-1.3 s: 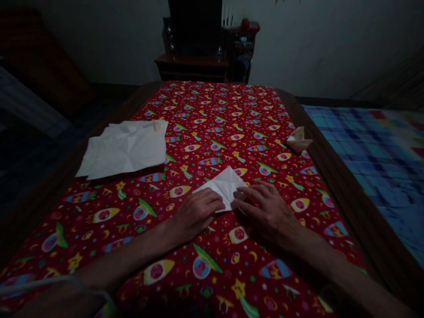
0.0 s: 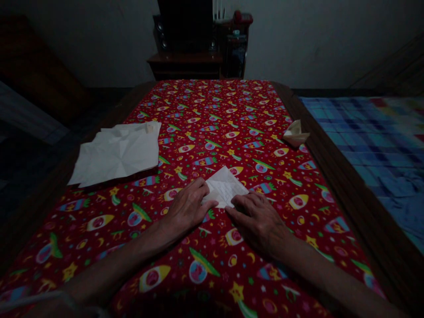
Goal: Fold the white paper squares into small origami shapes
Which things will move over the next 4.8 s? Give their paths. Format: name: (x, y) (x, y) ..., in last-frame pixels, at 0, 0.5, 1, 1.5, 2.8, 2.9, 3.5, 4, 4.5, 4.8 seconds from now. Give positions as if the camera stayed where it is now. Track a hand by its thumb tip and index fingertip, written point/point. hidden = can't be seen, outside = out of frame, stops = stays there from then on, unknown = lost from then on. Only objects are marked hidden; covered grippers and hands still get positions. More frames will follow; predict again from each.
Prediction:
folded white origami paper: (225, 187) (225, 187) (225, 187) (222, 189) (215, 193) stops
left hand: (215, 202)/(207, 200) (213, 210)/(222, 203) (203, 210)/(219, 195) (193, 214)/(209, 195) (196, 224)/(217, 214) (193, 225)/(216, 213) (216, 223)/(212, 213) (213, 214)/(209, 220) (212, 212)/(213, 212) (212, 212)/(222, 195)
right hand: (237, 220)/(227, 209) (237, 222)/(228, 213) (235, 220)/(225, 211) (241, 215)/(230, 205) (226, 204)/(230, 210) (225, 201)/(232, 207) (224, 200)/(233, 206) (224, 199)/(232, 205) stops

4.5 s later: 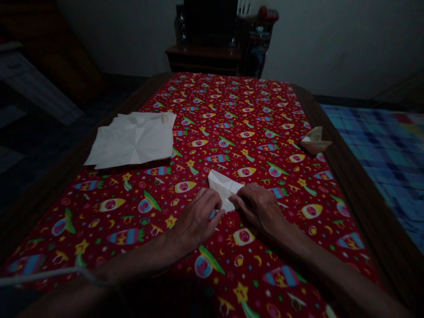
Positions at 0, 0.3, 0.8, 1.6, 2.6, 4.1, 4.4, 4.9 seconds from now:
left hand: (221, 209)/(222, 210) (222, 210)/(234, 194) (222, 213)/(233, 199) (223, 214)/(230, 202) (221, 194)/(215, 196) (220, 205)/(224, 206) (214, 219)/(226, 204) (215, 229)/(226, 206)

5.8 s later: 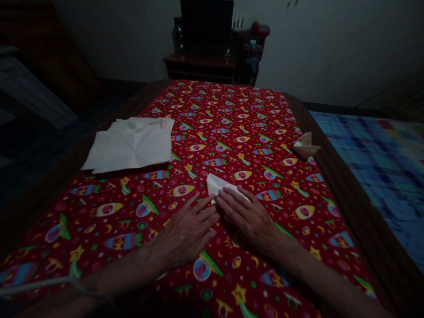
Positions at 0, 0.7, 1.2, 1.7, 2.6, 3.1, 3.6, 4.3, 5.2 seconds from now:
folded white origami paper: (220, 187) (223, 190) (223, 191) (227, 194) (228, 198) (227, 198) (226, 196) (227, 194) (231, 199)
left hand: (216, 232)/(227, 213) (209, 220)/(222, 199) (211, 233)/(225, 215) (212, 228)/(223, 216) (223, 203)/(231, 175) (221, 190)/(219, 185) (211, 188)/(211, 190) (218, 227)/(233, 204) (225, 196)/(227, 180)
right hand: (231, 215)/(221, 199) (229, 231)/(220, 204) (230, 231)/(222, 204) (250, 226)/(243, 207) (247, 198)/(245, 202) (246, 203)/(243, 205) (245, 211)/(240, 209) (242, 217)/(233, 205) (249, 219)/(244, 210)

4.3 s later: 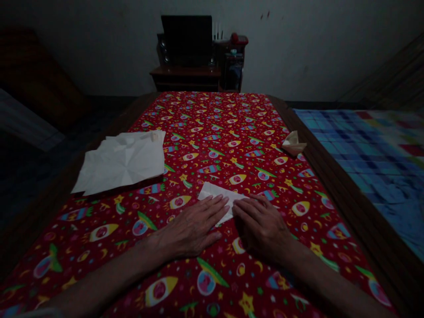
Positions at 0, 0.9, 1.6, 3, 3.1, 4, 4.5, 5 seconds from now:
folded white origami paper: (223, 200) (227, 205) (233, 181) (232, 193) (234, 193) (231, 194) (233, 193) (225, 192)
left hand: (218, 235)/(230, 209) (221, 203)/(222, 186) (218, 182)/(221, 183) (217, 198)/(225, 188) (219, 203)/(232, 195) (211, 217)/(218, 199) (223, 217)/(231, 201) (208, 199)/(216, 186)
right hand: (240, 222)/(231, 210) (247, 223)/(242, 214) (250, 186)/(246, 188) (249, 197)/(256, 206) (249, 197)/(256, 205) (252, 223)/(245, 206) (252, 217)/(243, 206) (234, 203)/(232, 198)

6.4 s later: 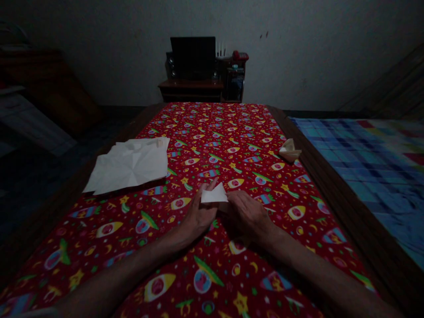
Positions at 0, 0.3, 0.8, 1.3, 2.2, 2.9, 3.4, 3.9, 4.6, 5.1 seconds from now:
folded white origami paper: (215, 196) (223, 199) (225, 205) (225, 203) (225, 203) (224, 201) (228, 196) (226, 203) (228, 205) (229, 206)
left hand: (217, 200)/(231, 190) (212, 196)/(224, 181) (211, 202)/(224, 192) (212, 206)/(215, 181) (219, 210)/(216, 185) (210, 203)/(213, 172) (220, 203)/(217, 172) (215, 209)/(224, 180) (215, 210)/(223, 207) (219, 209)/(231, 193)
right hand: (231, 204)/(224, 201) (237, 197)/(233, 195) (238, 204)/(233, 202) (239, 202)/(231, 196) (238, 203)/(231, 185) (234, 203)/(228, 187) (234, 211)/(227, 207) (235, 214)/(232, 188) (241, 207)/(230, 194) (242, 206)/(232, 193)

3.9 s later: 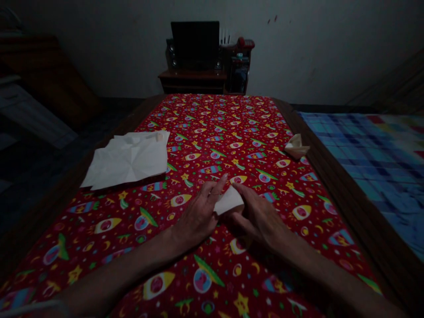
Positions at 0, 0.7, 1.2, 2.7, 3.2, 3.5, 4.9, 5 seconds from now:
left hand: (217, 207)/(227, 178) (217, 209)/(226, 206) (221, 207)/(234, 192) (223, 190)/(221, 190) (224, 188)/(224, 184) (232, 203)/(227, 192) (232, 209)/(227, 194) (232, 206)/(228, 197)
right hand: (237, 213)/(235, 185) (244, 205)/(233, 192) (245, 204)/(234, 191) (239, 198)/(232, 181) (240, 195)/(241, 204) (236, 201)/(237, 198) (231, 205)/(228, 207) (229, 209)/(226, 205)

